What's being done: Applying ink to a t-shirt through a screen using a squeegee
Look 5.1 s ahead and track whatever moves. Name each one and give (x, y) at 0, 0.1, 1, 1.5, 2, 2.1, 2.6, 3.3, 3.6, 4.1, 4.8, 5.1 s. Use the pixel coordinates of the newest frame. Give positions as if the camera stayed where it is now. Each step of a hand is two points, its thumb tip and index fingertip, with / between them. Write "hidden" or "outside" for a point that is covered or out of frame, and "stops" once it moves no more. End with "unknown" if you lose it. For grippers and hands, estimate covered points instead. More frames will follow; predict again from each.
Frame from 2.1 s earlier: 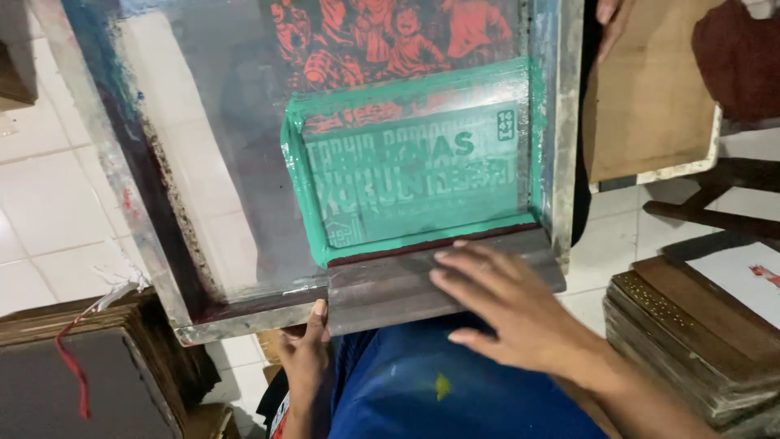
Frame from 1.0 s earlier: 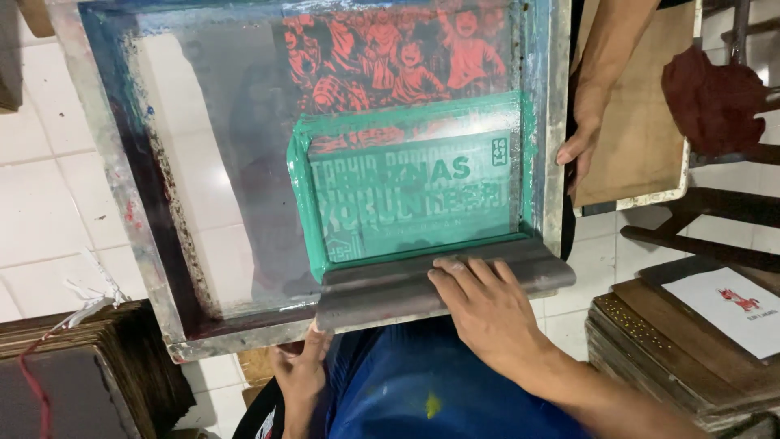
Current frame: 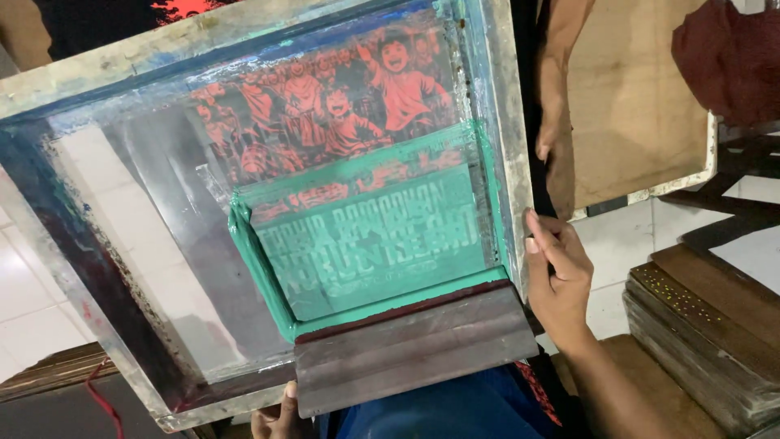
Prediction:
metal screen printing frame: (286, 195) (285, 196) (301, 193) (296, 200) (273, 214) (273, 211) (290, 216) (264, 221) (268, 223) (260, 221) (287, 217) (291, 216)
grey squeegee: (414, 349) (414, 349) (414, 349) (414, 349) (410, 357) (408, 355) (417, 350) (343, 202) (328, 241) (357, 306) (325, 266) (356, 355)
left hand: (293, 388)/(289, 417) (293, 386)/(285, 420) (298, 378)/(298, 373) (303, 377)/(294, 387) (293, 374)/(291, 368) (300, 373)/(294, 364) (302, 375)/(295, 366) (298, 377)/(293, 369) (302, 372)/(302, 371) (302, 372)/(298, 370) stops
right hand: (532, 243)/(531, 215) (531, 242)/(529, 215) (536, 238)/(539, 210) (534, 238)/(537, 211) (419, 381)/(383, 362) (422, 377)/(379, 355) (424, 353)/(397, 341) (357, 197)/(348, 187) (362, 220)/(339, 214) (393, 282)/(367, 278) (391, 242)/(352, 225) (389, 311)/(370, 313)

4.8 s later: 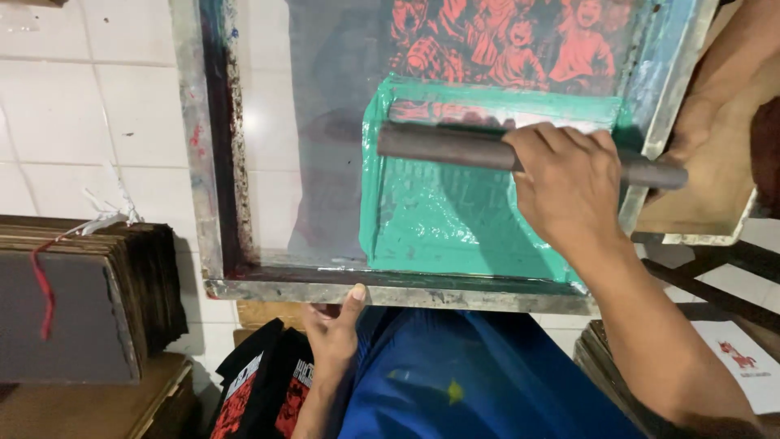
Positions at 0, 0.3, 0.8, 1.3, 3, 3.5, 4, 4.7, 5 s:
metal screen printing frame: (433, 122) (432, 124) (433, 116) (439, 114) outside outside (197, 304) (456, 140) (456, 148)
grey squeegee: (530, 155) (508, 248) (486, 298) (527, 304) stops
left hand: (358, 288)/(345, 280) (358, 286)/(346, 281) (306, 293)/(275, 288) (241, 200)/(222, 230) unknown
right hand: (532, 176)/(509, 146) (509, 238)/(486, 236) (482, 327)/(476, 291) (636, 282)/(616, 298) (541, 410)/(500, 376) (527, 428)/(491, 391) (523, 334)/(496, 298) (640, 300)/(634, 274) (639, 301)/(635, 276)

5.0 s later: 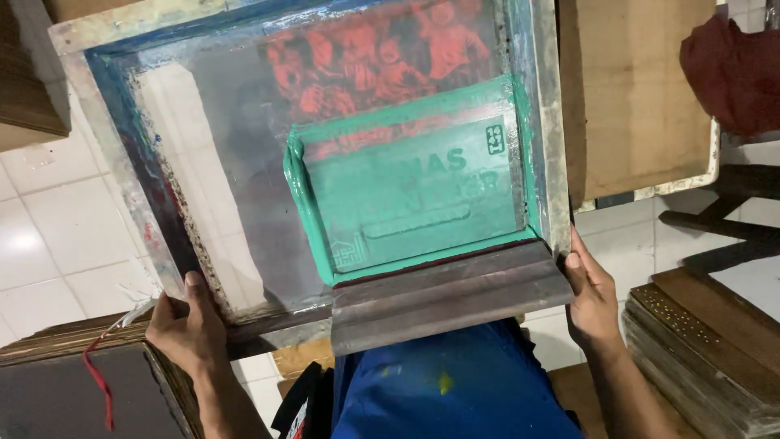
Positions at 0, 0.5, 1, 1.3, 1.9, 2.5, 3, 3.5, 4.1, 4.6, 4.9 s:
metal screen printing frame: (335, 165) (332, 164) (346, 153) (346, 148) (349, 149) (351, 149) (350, 152) (351, 151) (342, 149) (340, 154) (355, 150)
left hand: (188, 275)/(198, 312) (188, 275)/(198, 311) (195, 275)/(205, 301) (196, 275)/(202, 312) (200, 275)/(207, 297) (201, 274)/(202, 282) (203, 273)/(195, 321) (201, 272)/(197, 318) (154, 329)/(102, 362) (291, 322)/(308, 328) (312, 320)/(323, 309)
right hand: (573, 257)/(576, 231) (570, 254)/(571, 226) (569, 253)/(571, 224) (568, 254)/(574, 225) (570, 253)/(579, 228) (572, 253)/(578, 226) (566, 153)/(573, 118) (569, 150)/(576, 115) (567, 152)/(566, 120) stops

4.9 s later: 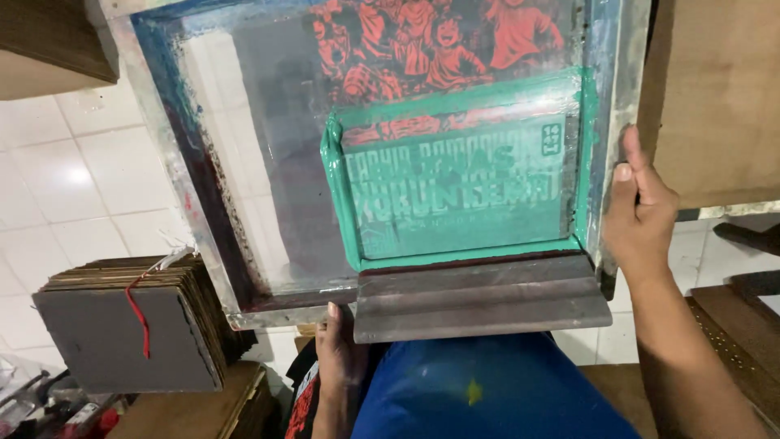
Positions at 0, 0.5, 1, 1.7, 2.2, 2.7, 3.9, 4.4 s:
metal screen printing frame: (390, 140) (387, 138) (387, 140) (380, 135) (375, 132) (378, 139) (368, 140) (360, 150)
left hand: (331, 304)/(343, 293) (334, 304)/(339, 332) (334, 302)/(339, 331) (347, 307)/(337, 291) (351, 302)/(361, 310) (349, 302)/(355, 304) (343, 300)/(334, 302) (351, 299)/(347, 328)
right hand: (624, 170)/(633, 133) (626, 168)/(635, 131) (626, 169)/(636, 131) (626, 166)/(634, 128) (624, 164)/(633, 125) (620, 167)/(631, 127) (617, 163)/(624, 137) (472, 323)/(448, 303)

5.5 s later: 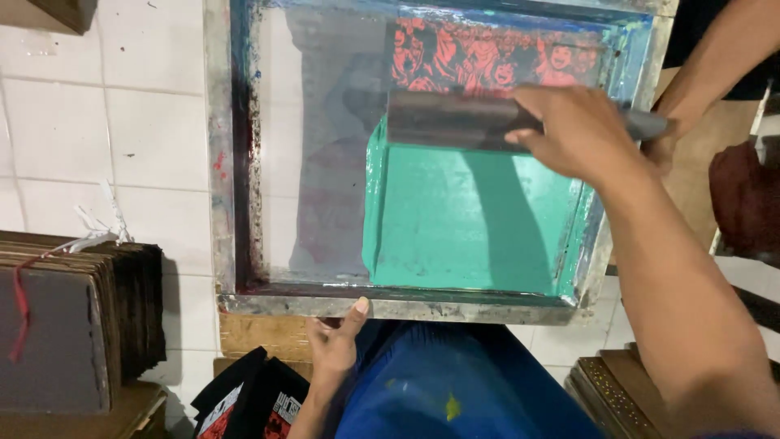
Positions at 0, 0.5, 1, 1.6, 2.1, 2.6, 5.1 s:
metal screen printing frame: (424, 152) (414, 153) (400, 146) (419, 149) (422, 146) (419, 142) (220, 249)
grey squeegee: (526, 122) (513, 162) (490, 256) (512, 176) (489, 299) (470, 312) (470, 312)
left hand: (364, 300)/(346, 319) (361, 298)/(351, 292) (358, 299)/(347, 302) (361, 299)/(348, 292) (366, 304)/(344, 289) (241, 263)/(178, 256) unknown
right hand: (511, 137)/(510, 123) (523, 173)/(497, 154) (499, 254)/(480, 241) (520, 195)/(493, 165) (485, 295)/(472, 285) (588, 299)/(597, 280) (515, 312)/(499, 285)

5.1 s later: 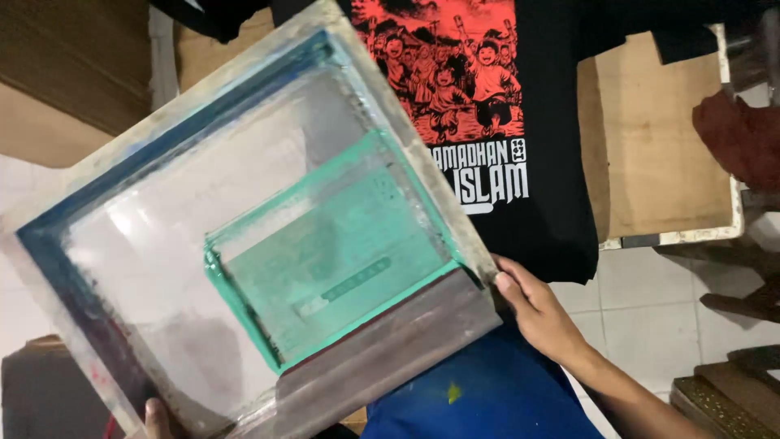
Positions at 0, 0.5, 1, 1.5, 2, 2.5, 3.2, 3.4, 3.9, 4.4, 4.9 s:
metal screen printing frame: (250, 250) (394, 171) (386, 176) (386, 174) (395, 162) (395, 162) (396, 164) (397, 162) (390, 170) (393, 163) (386, 168)
right hand: (499, 273)/(487, 256) (578, 276)/(575, 261) (575, 276)/(578, 256) (576, 278)/(578, 255) (574, 277)/(578, 254) (573, 275)/(579, 255) (572, 274)/(577, 253) (572, 273)/(576, 252) (585, 207)/(589, 185) (583, 191)/(582, 165) (576, 188)/(580, 162)

